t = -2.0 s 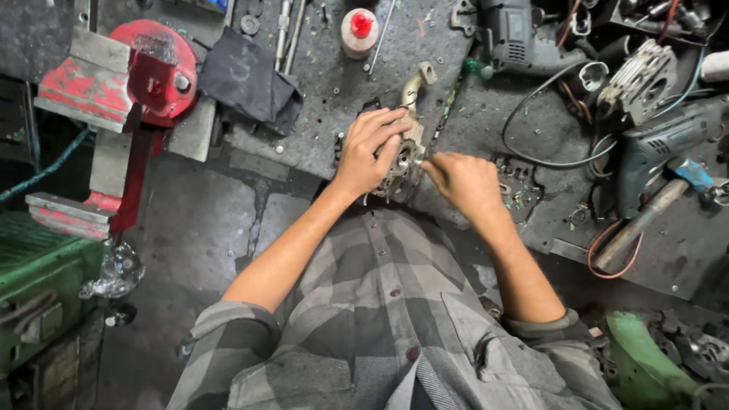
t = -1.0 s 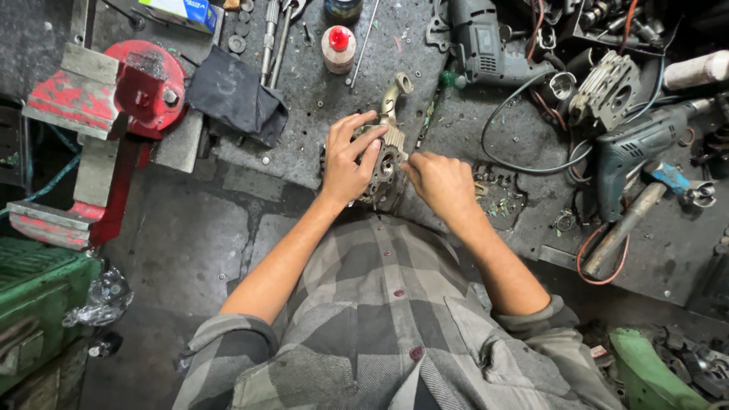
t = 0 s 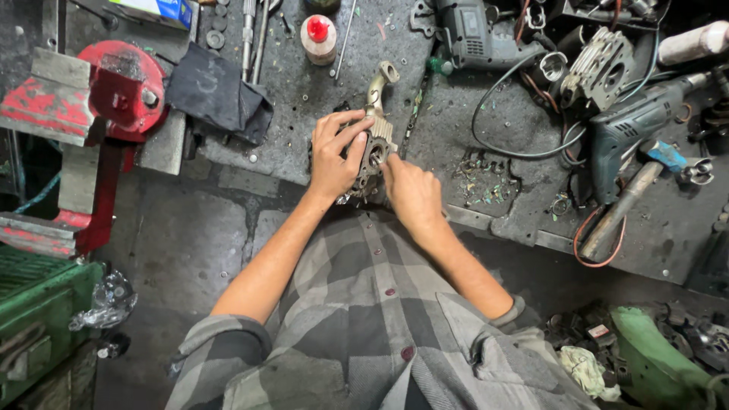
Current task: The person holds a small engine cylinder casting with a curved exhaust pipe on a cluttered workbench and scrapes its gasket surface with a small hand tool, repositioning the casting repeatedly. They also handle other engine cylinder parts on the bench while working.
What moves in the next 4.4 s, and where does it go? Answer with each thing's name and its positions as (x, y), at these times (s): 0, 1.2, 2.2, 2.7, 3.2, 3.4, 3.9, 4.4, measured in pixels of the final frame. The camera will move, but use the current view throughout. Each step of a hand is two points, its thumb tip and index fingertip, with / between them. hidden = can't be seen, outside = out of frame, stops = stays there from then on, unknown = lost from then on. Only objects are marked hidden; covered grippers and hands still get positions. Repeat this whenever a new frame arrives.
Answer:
engine cylinder casting with curved pipe: (374, 150) (377, 150) (376, 152) (375, 152) (375, 151) (373, 151) (353, 148) (352, 160)
scraper knife with tan handle: (394, 154) (397, 153) (397, 156) (398, 150) (398, 153) (398, 176) (448, 197) (447, 183)
left hand: (362, 136)/(370, 121) (366, 138)/(373, 124) (365, 138)/(372, 124) (365, 137)/(371, 124) (364, 136)/(370, 123) (363, 133)/(368, 121) (384, 56)/(388, 81) (337, 68)/(370, 89)
right hand: (385, 162)/(396, 164) (390, 170)/(401, 165) (391, 171)/(405, 173) (394, 156)/(411, 156) (394, 162)/(411, 164) (401, 178)/(413, 181) (446, 170)/(438, 173) (447, 164)/(439, 149)

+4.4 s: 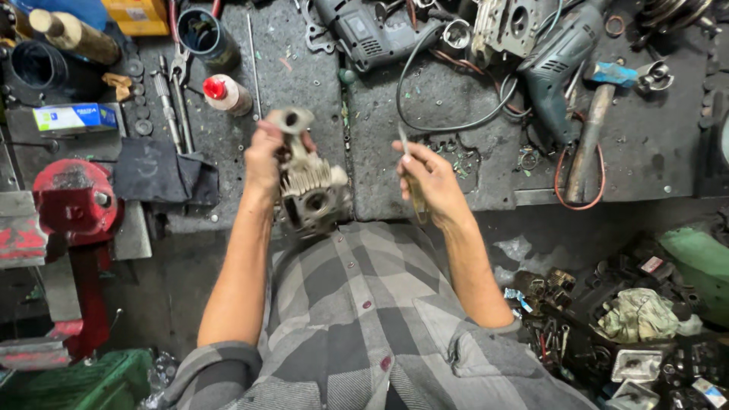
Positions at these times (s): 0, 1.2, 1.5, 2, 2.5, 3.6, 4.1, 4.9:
engine cylinder casting with curved pipe: (310, 188) (346, 142) (349, 141) (350, 142) (349, 145) (331, 138) stops
scraper knife with tan handle: (412, 177) (364, 112) (370, 111) hidden hidden (374, 159) (366, 165) (369, 159)
left hand: (261, 112)/(304, 118) (274, 164)/(294, 156) (279, 162)/(299, 155) (276, 154)/(297, 148) (275, 153)/(297, 150) (334, 184)/(312, 137) (348, 174)/(321, 128) (350, 173)/(318, 127)
right hand: (404, 159)/(394, 147) (375, 127)/(374, 117) (381, 132)/(382, 127) (384, 124)/(387, 121) (376, 125)/(378, 123) (383, 166)/(382, 156) (370, 169)/(369, 161) (373, 165)/(376, 158)

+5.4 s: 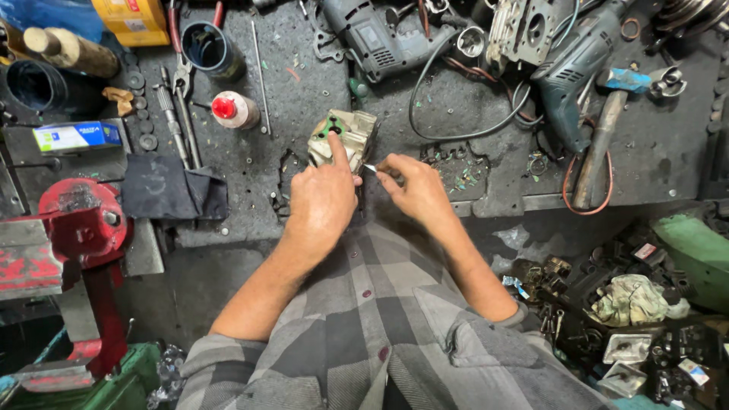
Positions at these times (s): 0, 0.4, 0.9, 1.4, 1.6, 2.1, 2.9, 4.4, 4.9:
engine cylinder casting with curved pipe: (343, 140) (343, 139) (343, 140) (343, 140) (342, 139) (339, 140) (339, 140) (342, 146) (319, 189)
scraper knife with tan handle: (375, 170) (373, 171) (380, 166) (377, 166) (375, 167) (376, 165) (374, 166) (400, 153) (417, 152)
left hand: (361, 180)/(327, 134) (358, 180)/(327, 133) (357, 180)/(326, 134) (359, 181)/(327, 134) (358, 181)/(326, 134) (350, 183)/(321, 135) (350, 181)/(321, 134) (350, 194)/(327, 144) (315, 241)/(304, 186)
right hand: (378, 175)/(381, 168) (378, 179)/(378, 170) (383, 171)/(387, 162) (381, 174)/(385, 164) (376, 177)/(382, 168) (373, 177)/(379, 169) (375, 175)/(380, 170) (399, 158)/(403, 156) (420, 152)/(422, 150)

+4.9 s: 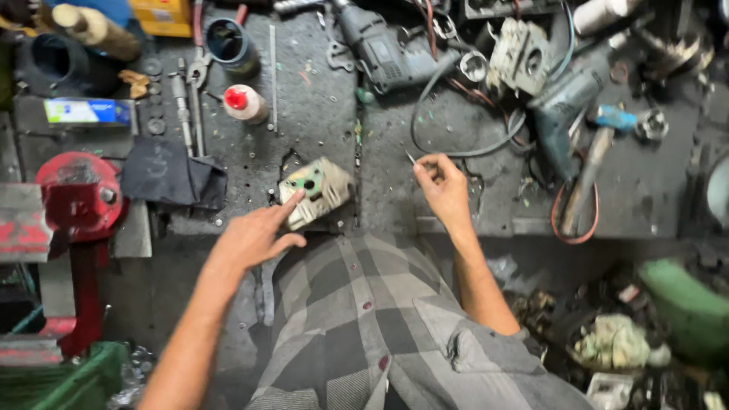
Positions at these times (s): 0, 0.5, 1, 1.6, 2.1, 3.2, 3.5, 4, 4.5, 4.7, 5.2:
engine cylinder casting with curved pipe: (316, 191) (290, 195) (289, 193) (290, 193) (287, 194) (291, 201) (291, 201) (291, 201) (302, 196) stops
scraper knife with tan handle: (415, 163) (394, 173) (312, 118) stops
small plastic bottle with red cap: (244, 104) (244, 104) (244, 104) (244, 104) (244, 104) (284, 49) (287, 54) stops
steel engine valve: hidden hidden hidden hidden hidden hidden hidden (426, 21) outside (439, 57) (339, 189)
left hand: (306, 244)/(301, 188) (305, 207)/(262, 175) (310, 209)/(262, 167) (313, 206)/(276, 174) (280, 215)/(261, 174) (307, 53)/(276, 13) (280, 99)/(261, 72) (235, 211)/(229, 202) (293, 191)/(285, 175) (303, 177)/(303, 161) (295, 175)/(300, 158)
right hand: (417, 167)/(419, 165) (400, 180)/(402, 166) (347, 148)/(347, 128) (366, 191)/(363, 180) (338, 202)/(337, 189) (385, 200)/(382, 191) (408, 117)/(407, 108) (417, 32)/(409, 16) outside (417, 71)/(419, 67) (368, 169)/(364, 171)

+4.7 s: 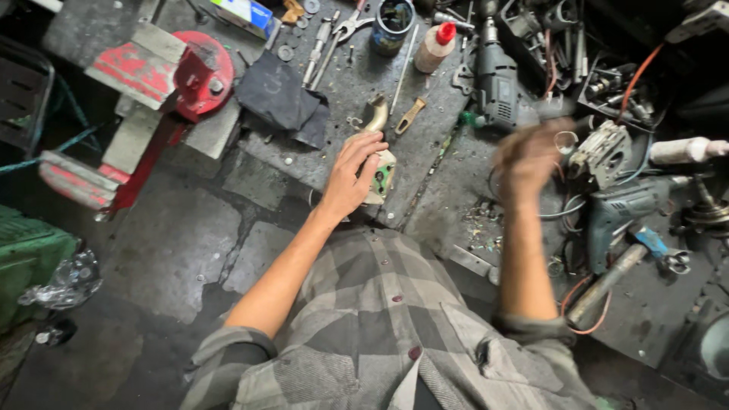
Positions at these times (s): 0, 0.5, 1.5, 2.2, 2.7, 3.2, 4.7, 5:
steel engine valve: (549, 114) (391, 185) (425, 183) (388, 183) (389, 181) (389, 180) (489, 165) (450, 172)
right hand: (527, 116)/(524, 114) (426, 180)/(421, 180) (419, 191)/(418, 195) (417, 183)/(412, 193) (445, 181)/(431, 185) (409, 183)/(408, 188) (445, 182)/(431, 186) (436, 182)/(425, 183)

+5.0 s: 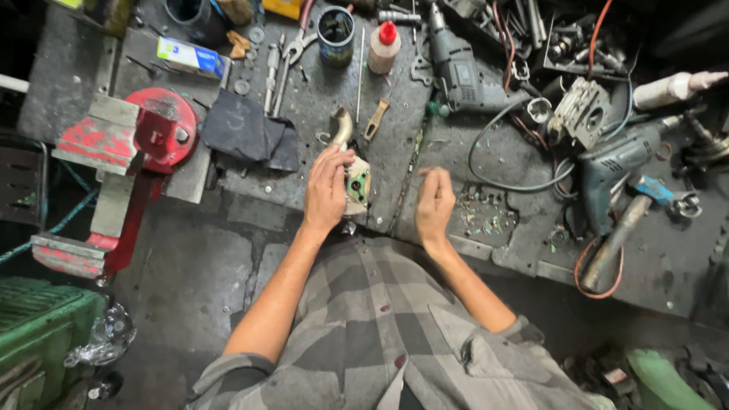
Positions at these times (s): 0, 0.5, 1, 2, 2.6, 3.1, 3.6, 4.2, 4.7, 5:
steel engine valve: (434, 164) (380, 186) hidden hidden (403, 172) (412, 173) (420, 175) (387, 201) (478, 171) hidden
left hand: (341, 163)/(351, 156) (342, 163)/(351, 156) (342, 163)/(352, 156) (340, 162)/(351, 154) (341, 164)/(351, 156) (340, 163)/(351, 155) (342, 165)/(351, 159) (344, 165)/(353, 158) (343, 163)/(351, 153) (337, 160)/(338, 141)
right hand: (423, 176)/(412, 180) (399, 187)/(397, 192) (429, 179)/(418, 180) (426, 186)/(417, 185) (412, 190)/(405, 194) (403, 196)/(399, 195) (424, 194)/(416, 195) (404, 211)/(402, 215) (437, 202)/(428, 204) (434, 192)/(425, 194)

